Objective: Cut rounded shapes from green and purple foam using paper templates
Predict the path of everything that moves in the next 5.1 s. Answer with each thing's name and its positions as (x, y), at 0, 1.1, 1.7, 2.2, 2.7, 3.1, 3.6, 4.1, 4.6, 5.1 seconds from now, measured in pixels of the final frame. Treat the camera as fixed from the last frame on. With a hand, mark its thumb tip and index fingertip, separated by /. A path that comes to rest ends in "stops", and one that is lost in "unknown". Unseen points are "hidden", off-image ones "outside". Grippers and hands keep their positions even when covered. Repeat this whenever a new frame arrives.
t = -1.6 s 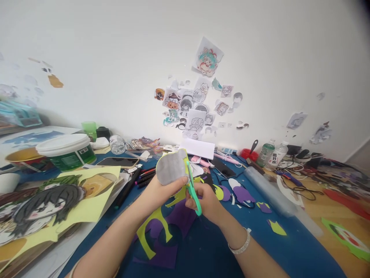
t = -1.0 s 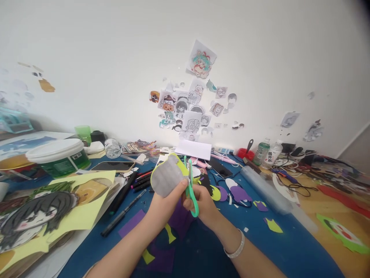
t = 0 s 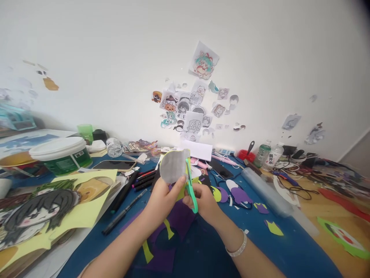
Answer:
green-handled scissors: (191, 190) (190, 193) (191, 190) (191, 192) (189, 197) (189, 197) (189, 195) (192, 193) (194, 194) (193, 188)
lime green foam with gray paper template: (174, 166) (182, 167) (180, 165) (180, 166) (183, 171) (182, 172) (180, 172) (182, 169) (177, 174) (175, 172)
left hand: (185, 177)/(186, 180) (182, 178)/(176, 189) (186, 177)/(184, 186) (187, 179)/(177, 192) (181, 184)/(169, 194) (181, 186)/(170, 197) (183, 187)/(176, 196) (186, 181)/(178, 194) (184, 183)/(178, 191) (186, 179)/(178, 187)
right hand: (181, 199)/(191, 202) (180, 207)/(190, 205) (182, 201)/(189, 203) (183, 203)/(190, 205) (179, 211)/(190, 208) (180, 213)/(193, 209) (181, 211)/(193, 207) (184, 205)/(192, 205) (186, 207)/(195, 205) (196, 189)/(191, 203)

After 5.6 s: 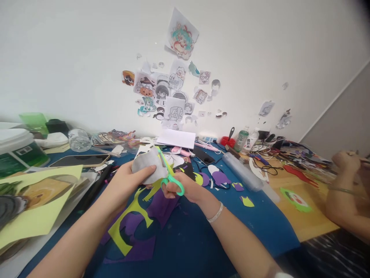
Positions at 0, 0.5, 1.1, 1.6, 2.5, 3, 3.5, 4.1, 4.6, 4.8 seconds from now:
green-handled scissors: (170, 178) (173, 172) (181, 169) (189, 164) (188, 164) (186, 165) (182, 169) (176, 181) (172, 180) (171, 181)
lime green foam with gray paper template: (149, 166) (154, 162) (160, 161) (170, 155) (170, 156) (168, 159) (162, 162) (153, 166) (149, 164) (149, 165)
left hand: (159, 165)/(154, 168) (162, 164)/(156, 171) (163, 165)/(158, 177) (223, 266)/(225, 242) (220, 268)/(234, 237) (225, 270)/(236, 262) (172, 169)/(165, 191) (168, 169)/(162, 179) (162, 167)/(158, 181) (162, 168)/(158, 179)
right hand: (167, 183)/(170, 194) (177, 164)/(170, 185) (187, 167)/(178, 184) (195, 165)/(184, 178) (192, 165)/(184, 177) (189, 167)/(181, 179) (183, 176)/(180, 186) (172, 193)/(172, 192) (165, 190)/(160, 190) (163, 193)/(162, 189)

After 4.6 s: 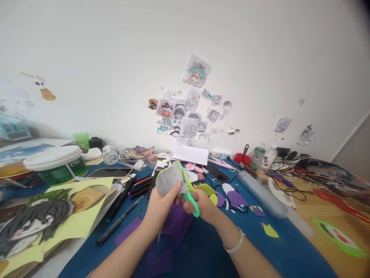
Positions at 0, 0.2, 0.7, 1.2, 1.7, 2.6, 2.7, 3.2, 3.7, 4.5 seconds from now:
lime green foam with gray paper template: (170, 179) (170, 180) (169, 180) (170, 182) (170, 181) (173, 183) (173, 183) (174, 186) (174, 185) (180, 191)
left hand: (181, 183)/(177, 196) (181, 183)/(177, 195) (179, 184)/(177, 190) (178, 184)/(176, 189) (180, 184)/(177, 188) (183, 185)/(178, 191) (184, 186)/(178, 191) (184, 187)/(180, 193) (186, 186)/(183, 190) (180, 178)/(179, 183)
right hand: (185, 206)/(179, 205) (183, 208)/(180, 205) (180, 206)/(181, 209) (177, 210)/(179, 209) (178, 207)/(178, 206) (183, 208)/(176, 203) (183, 208)/(177, 204) (180, 208)/(178, 202) (178, 205)/(177, 202) (178, 206)/(176, 198)

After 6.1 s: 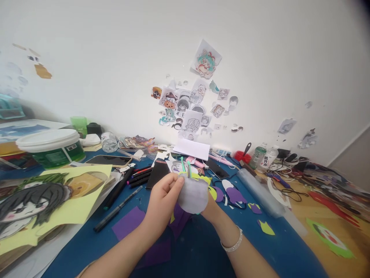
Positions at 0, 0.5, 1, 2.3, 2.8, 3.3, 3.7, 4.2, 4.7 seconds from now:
green-handled scissors: hidden hidden (184, 175) hidden hidden (187, 173) (186, 176) (188, 178) (191, 189)
lime green foam with gray paper template: (192, 194) (192, 196) (185, 199) (193, 196) (192, 199) (187, 197) (184, 202) (182, 191) (177, 198)
left hand: (183, 177)/(178, 192) (183, 177)/(176, 190) (183, 178)/(171, 189) (186, 177)/(181, 191) (185, 178)/(177, 192) (184, 175)/(179, 187) (184, 178)/(181, 188) (183, 172)/(181, 180) (181, 175)/(178, 182)

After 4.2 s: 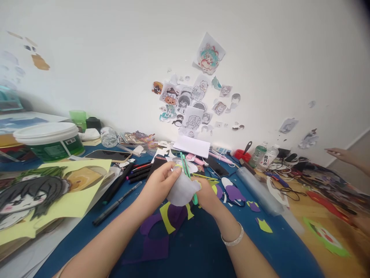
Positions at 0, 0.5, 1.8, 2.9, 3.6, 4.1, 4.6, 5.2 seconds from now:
green-handled scissors: (188, 175) (191, 186) (188, 187) (185, 185) (189, 179) (188, 186) (189, 182) (189, 187)
lime green foam with gray paper template: (182, 188) (177, 194) (172, 195) (170, 197) (179, 195) (172, 201) (172, 192) (167, 197)
left hand: (183, 168)/(180, 176) (181, 171)/(178, 178) (184, 175)/(180, 185) (184, 178)/(176, 187) (185, 172)/(176, 186) (183, 177)/(175, 190) (185, 175)/(180, 182) (182, 178)/(180, 185)
right hand: (188, 190)/(192, 194) (187, 200)/(190, 199) (187, 199)/(192, 197) (180, 200)/(182, 199) (180, 195)/(185, 198) (183, 201)/(187, 200) (181, 195)/(191, 195) (181, 202)/(193, 199)

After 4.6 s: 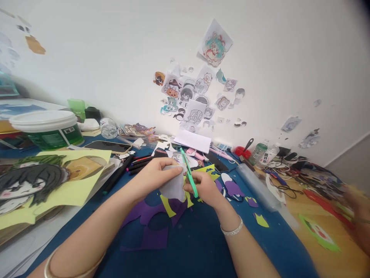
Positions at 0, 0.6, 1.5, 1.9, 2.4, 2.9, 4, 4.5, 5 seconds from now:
green-handled scissors: (190, 175) (190, 180) (187, 177) (189, 175) (191, 173) (184, 180) (173, 192) stops
lime green foam with gray paper template: (173, 185) (167, 189) (169, 187) (171, 187) (173, 175) (178, 160) (179, 162) (184, 162) (191, 163)
left hand: (187, 168)/(181, 175) (183, 171)/(181, 178) (184, 169)/(182, 174) (184, 170)/(183, 175) (180, 166)/(183, 166) (167, 166)/(175, 173) (178, 159)/(179, 145) (180, 159)/(188, 153) (189, 168)/(191, 157)
right hand: (181, 188)/(191, 189) (182, 195)/(193, 192) (181, 190)/(186, 192) (182, 186)/(190, 190) (185, 184)/(186, 184) (176, 187)/(181, 170) (189, 172)/(186, 161) (179, 175)/(185, 157) (183, 172)/(189, 157)

